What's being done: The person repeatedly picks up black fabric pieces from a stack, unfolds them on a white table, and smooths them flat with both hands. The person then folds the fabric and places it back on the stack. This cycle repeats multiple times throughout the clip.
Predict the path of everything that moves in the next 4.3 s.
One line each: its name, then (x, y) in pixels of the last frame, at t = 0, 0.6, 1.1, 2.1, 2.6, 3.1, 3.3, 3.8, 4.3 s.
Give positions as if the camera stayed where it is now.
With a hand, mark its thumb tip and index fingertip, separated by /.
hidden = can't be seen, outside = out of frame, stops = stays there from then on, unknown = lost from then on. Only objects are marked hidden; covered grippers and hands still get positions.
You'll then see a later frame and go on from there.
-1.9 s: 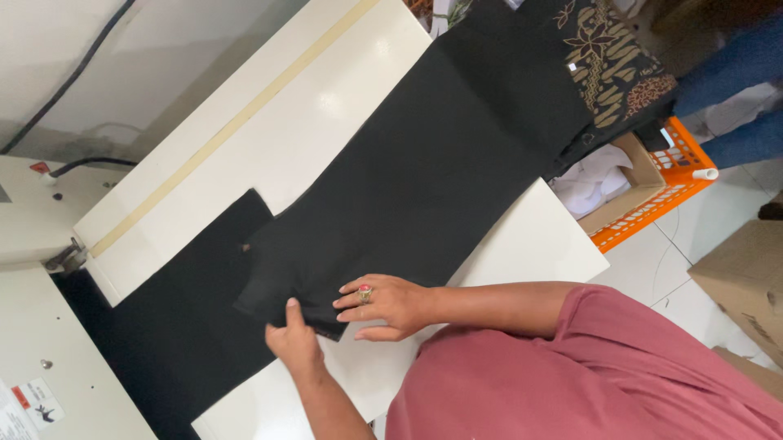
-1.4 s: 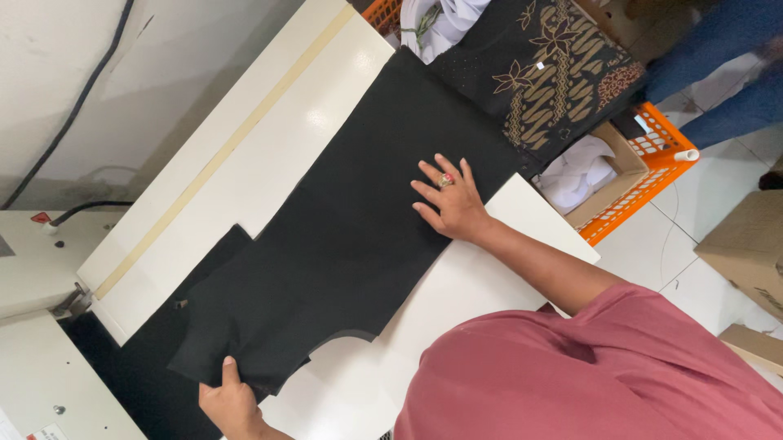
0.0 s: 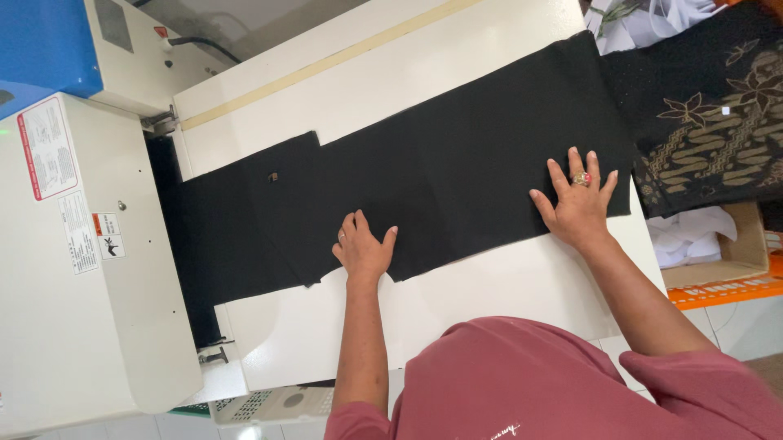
black batik fabric panel: (447, 171) (437, 172) (429, 172) (436, 151) (433, 153) (429, 156) (433, 165) (450, 170) (444, 170)
left hand: (392, 232)/(356, 214) (394, 231)/(358, 212) (392, 233)/(357, 213) (391, 236)/(360, 217) (390, 236)/(360, 217) (386, 235)/(355, 218) (376, 233)/(342, 220) (371, 232)/(335, 221) (364, 231)/(328, 221)
right hand: (535, 195)/(552, 166) (496, 174)/(507, 140) (532, 118)/(537, 113) (568, 43)/(561, 26) (560, 39)/(562, 37) (527, 75)/(535, 43) (533, 88)/(555, 49) (570, 137)/(599, 99) (568, 196)/(594, 160)

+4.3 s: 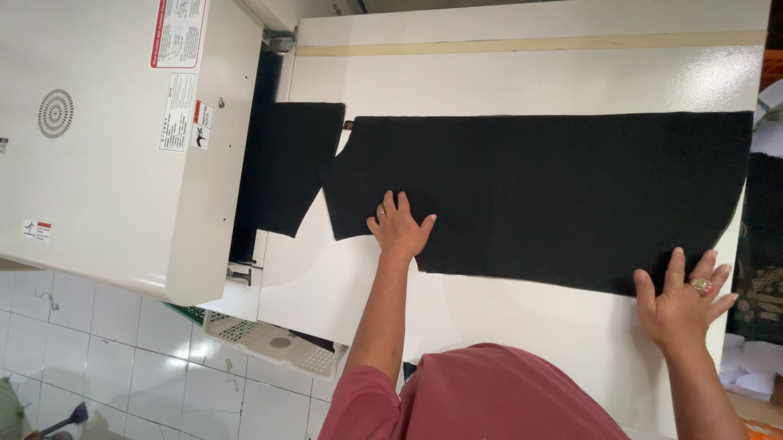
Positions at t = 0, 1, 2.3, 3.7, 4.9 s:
black batik fabric panel: (532, 198) (510, 198) (448, 193) (425, 149) (410, 136)
left hand: (431, 219)/(401, 195) (419, 215)/(388, 192) (393, 203)/(362, 184) (395, 169)/(357, 149) (371, 158)/(334, 140)
right hand: (641, 277)/(683, 254) (645, 279)/(689, 261) (620, 249)/(661, 237) (649, 264)/(681, 253) (645, 263)/(682, 252)

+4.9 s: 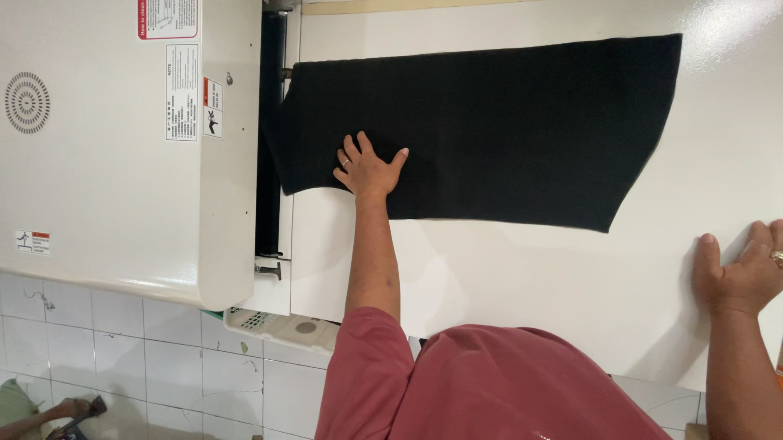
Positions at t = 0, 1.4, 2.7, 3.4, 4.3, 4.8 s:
black batik fabric panel: (471, 137) (447, 129) (469, 119) stops
black batik fabric panel: outside outside outside outside (753, 177) (600, 184)
left hand: (406, 154)/(361, 134) (411, 144)/(361, 121) (534, 234)/(494, 191) (516, 235)/(480, 199) (522, 236)/(495, 206) (534, 222)/(518, 191)
right hand: (712, 252)/(753, 239) (712, 254)/(760, 242) (678, 236)/(728, 224) (777, 236)/(776, 235) (667, 234)/(664, 228) (687, 234)/(694, 227)

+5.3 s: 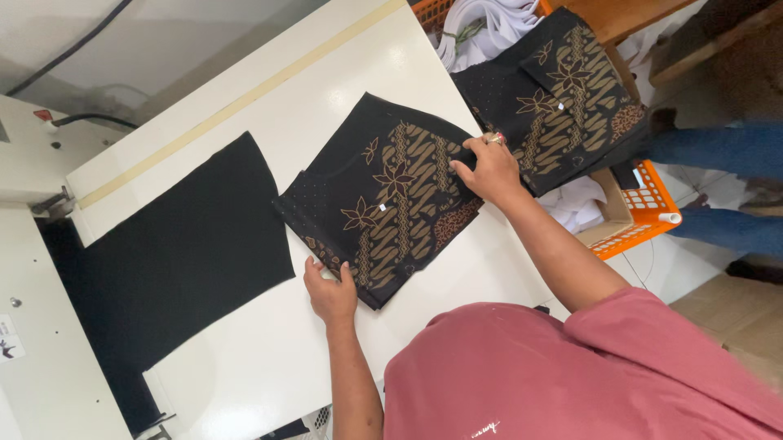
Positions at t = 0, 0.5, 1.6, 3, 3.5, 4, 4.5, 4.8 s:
black batik fabric panel: (382, 202) (382, 200) (332, 246) (315, 258) (315, 221) (330, 211) (329, 211) (326, 217)
left hand: (347, 266)/(309, 257) (391, 269)/(350, 254) (218, 366)/(200, 358) (153, 373)/(108, 371) (166, 327)/(139, 316) (266, 277)/(237, 271) (302, 266)/(270, 266) (301, 269)/(267, 270)
right hand: (453, 167)/(467, 146) (442, 161)/(452, 150) (426, 175)/(440, 136) (438, 146)/(457, 139) (450, 136)/(466, 132) (450, 137)/(467, 133) (455, 142)/(472, 127) (459, 152)/(474, 129)

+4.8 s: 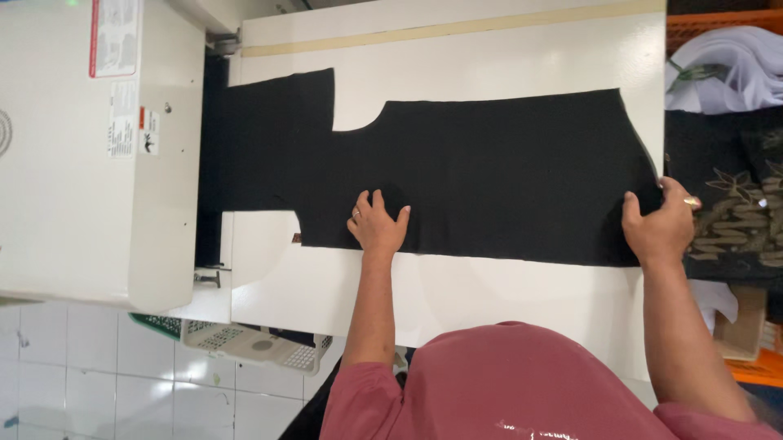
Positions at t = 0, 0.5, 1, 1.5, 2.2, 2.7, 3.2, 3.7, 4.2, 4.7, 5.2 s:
black batik fabric panel: (465, 180) (460, 180) (458, 179) (457, 184) (457, 183) (455, 181) (450, 178) (446, 168) (435, 162) (427, 159) (423, 156)
left hand: (406, 210)/(376, 192) (404, 213)/(373, 195) (403, 214)/(372, 195) (404, 214)/(374, 196) (400, 204)/(365, 188) (406, 202)/(367, 186) (420, 195)/(371, 172) (411, 187)/(363, 164) (402, 181)/(353, 162) (415, 191)/(366, 169) (406, 186)/(356, 165)
right hand: (632, 197)/(664, 184) (613, 217)/(642, 205) (611, 217)/(640, 203) (611, 214)/(642, 200) (613, 224)/(645, 208) (592, 253)/(622, 230) (597, 252)/(625, 232) (600, 256)/(629, 237) stops

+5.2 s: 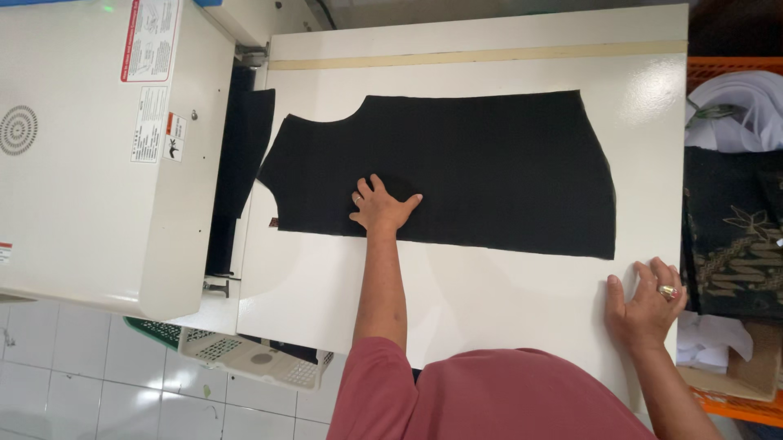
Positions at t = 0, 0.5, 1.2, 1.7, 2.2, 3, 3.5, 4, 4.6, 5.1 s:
black batik fabric panel: (438, 171) (429, 168) (414, 165) (405, 161) (393, 158) (375, 147) (363, 146) (392, 138) stops
left hand: (420, 199)/(373, 176) (413, 193)/(366, 170) (403, 191)/(356, 168) (396, 188)/(349, 165) (387, 184)/(341, 162) (370, 176)/(324, 155) (367, 170)/(323, 158) (446, 221)/(403, 193) (443, 235)/(405, 212) (439, 237)/(403, 214)
right hand: (612, 282)/(639, 266) (617, 283)/(645, 268) (620, 283)/(649, 270) (624, 286)/(654, 272) (626, 286)/(657, 271) (629, 283)/(661, 268) (630, 284)/(661, 271) (641, 280)/(670, 269) outside outside

